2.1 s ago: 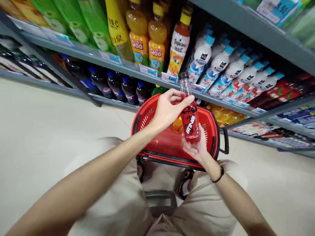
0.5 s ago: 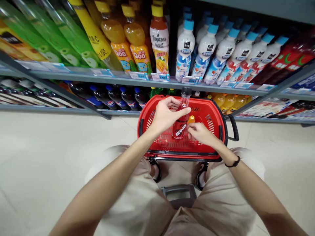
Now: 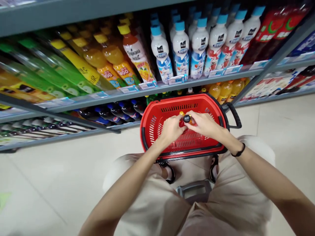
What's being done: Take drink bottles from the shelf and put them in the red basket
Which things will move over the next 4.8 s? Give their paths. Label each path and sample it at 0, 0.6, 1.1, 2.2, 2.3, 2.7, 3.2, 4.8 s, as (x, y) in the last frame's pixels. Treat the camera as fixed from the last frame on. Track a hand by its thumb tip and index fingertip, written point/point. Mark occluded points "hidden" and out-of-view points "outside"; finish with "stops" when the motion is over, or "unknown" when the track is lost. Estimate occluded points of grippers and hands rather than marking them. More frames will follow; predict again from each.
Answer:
red Sting drink bottle: (187, 123) (198, 130) (198, 130) (197, 126) (197, 126) (197, 125) stops
left hand: (184, 126)/(184, 121) (175, 126)/(173, 124) (173, 141)/(170, 140) (166, 146)/(163, 144) (166, 146)/(163, 144) (165, 146)/(163, 145) (162, 147)/(162, 145) (180, 132)/(182, 130)
right hand: (186, 124)/(187, 119) (200, 128)/(199, 121) (201, 130)/(201, 125) (201, 126)/(202, 121) stops

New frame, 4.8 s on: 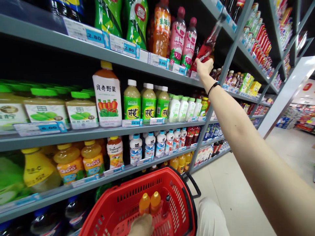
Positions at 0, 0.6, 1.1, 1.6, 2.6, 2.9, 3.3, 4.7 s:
red Sting drink bottle: (207, 48) (174, 146) (148, 206) (140, 206) (135, 204) (140, 206) (139, 211) (135, 214)
left hand: (149, 229)/(150, 224) (153, 186)/(155, 180) (148, 176)/(147, 183) (133, 179)/(138, 187) (128, 178)/(130, 188) (134, 181)/(136, 191) (134, 183)/(139, 191) (109, 186)/(137, 178)
right hand: (199, 58)/(206, 59) (177, 152)/(171, 153) (156, 203)/(145, 228) (154, 206)/(148, 233) (150, 209)/(146, 214) (155, 203)/(148, 232) (154, 209)/outside (152, 215)/outside

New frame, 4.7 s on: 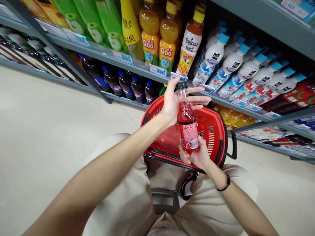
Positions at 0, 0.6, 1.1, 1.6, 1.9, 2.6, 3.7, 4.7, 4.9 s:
red Sting drink bottle: (187, 121) (189, 121) (191, 121) (184, 116) (184, 115) (185, 114) (191, 111) (195, 111) (194, 113)
left hand: (181, 70)/(205, 92) (177, 75)/(202, 89) (181, 75)/(199, 93) (166, 70)/(186, 83) (163, 72)/(183, 83) (165, 66)/(187, 84) (184, 70)/(194, 78) (193, 78)/(194, 82) (195, 80)/(195, 84)
right hand: (198, 135)/(184, 148) (201, 134)/(182, 145) (201, 131)/(185, 144) (192, 141)/(190, 132) (191, 140)/(200, 130) (199, 135)/(192, 136) (205, 130)/(193, 135) (208, 128)/(195, 133) (207, 128)/(193, 138)

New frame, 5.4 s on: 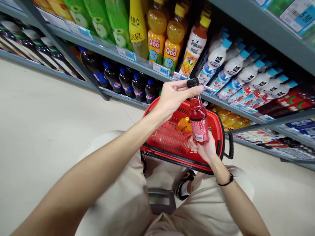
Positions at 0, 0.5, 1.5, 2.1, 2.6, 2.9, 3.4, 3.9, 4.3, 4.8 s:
red Sting drink bottle: (197, 115) (198, 113) (193, 110) (194, 112) (194, 112) (193, 111) (195, 113) (195, 112) (195, 114) (198, 116)
left hand: (207, 88)/(202, 84) (205, 87)/(199, 83) (198, 79)/(192, 79) (199, 80)/(193, 82) (201, 81)/(194, 81) (199, 81)/(194, 82) (199, 82)/(196, 82) (200, 84)/(194, 84) (202, 84)/(195, 84) (204, 85)/(198, 85)
right hand: (205, 127)/(193, 140) (209, 128)/(197, 138) (202, 133)/(192, 132) (207, 129)/(191, 139) (203, 130)/(193, 133) (199, 134)/(193, 132) (207, 129)/(192, 141) (201, 132)/(195, 133) (207, 129)/(190, 138) (209, 128)/(194, 140)

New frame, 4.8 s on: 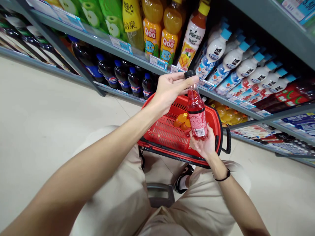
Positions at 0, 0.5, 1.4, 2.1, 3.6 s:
red Sting drink bottle: (196, 109) (198, 110) (193, 118) (195, 129) (189, 131)
left hand: (202, 77)/(196, 77) (203, 75)/(200, 77) (206, 103)/(201, 92) (203, 127)/(201, 120) (193, 132)/(190, 128)
right hand: (206, 123)/(191, 135) (203, 124)/(192, 136) (197, 123)/(188, 131) (202, 135)/(202, 140) (175, 152)/(176, 149)

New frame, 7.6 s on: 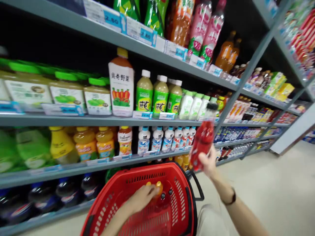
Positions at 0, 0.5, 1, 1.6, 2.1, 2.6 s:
red Sting drink bottle: (203, 139) (146, 180) (144, 179) (144, 179) (147, 181) (149, 187)
left hand: (158, 187)/(156, 195) (152, 176)/(153, 175) (153, 173)/(150, 169) (154, 174)/(150, 170) (157, 177)/(152, 173) (159, 180)/(155, 178)
right hand: (198, 152)/(196, 140) (147, 196)/(150, 185) (147, 200)/(145, 193) (150, 191)/(146, 192) (155, 184)/(147, 195) (154, 189)/(145, 210)

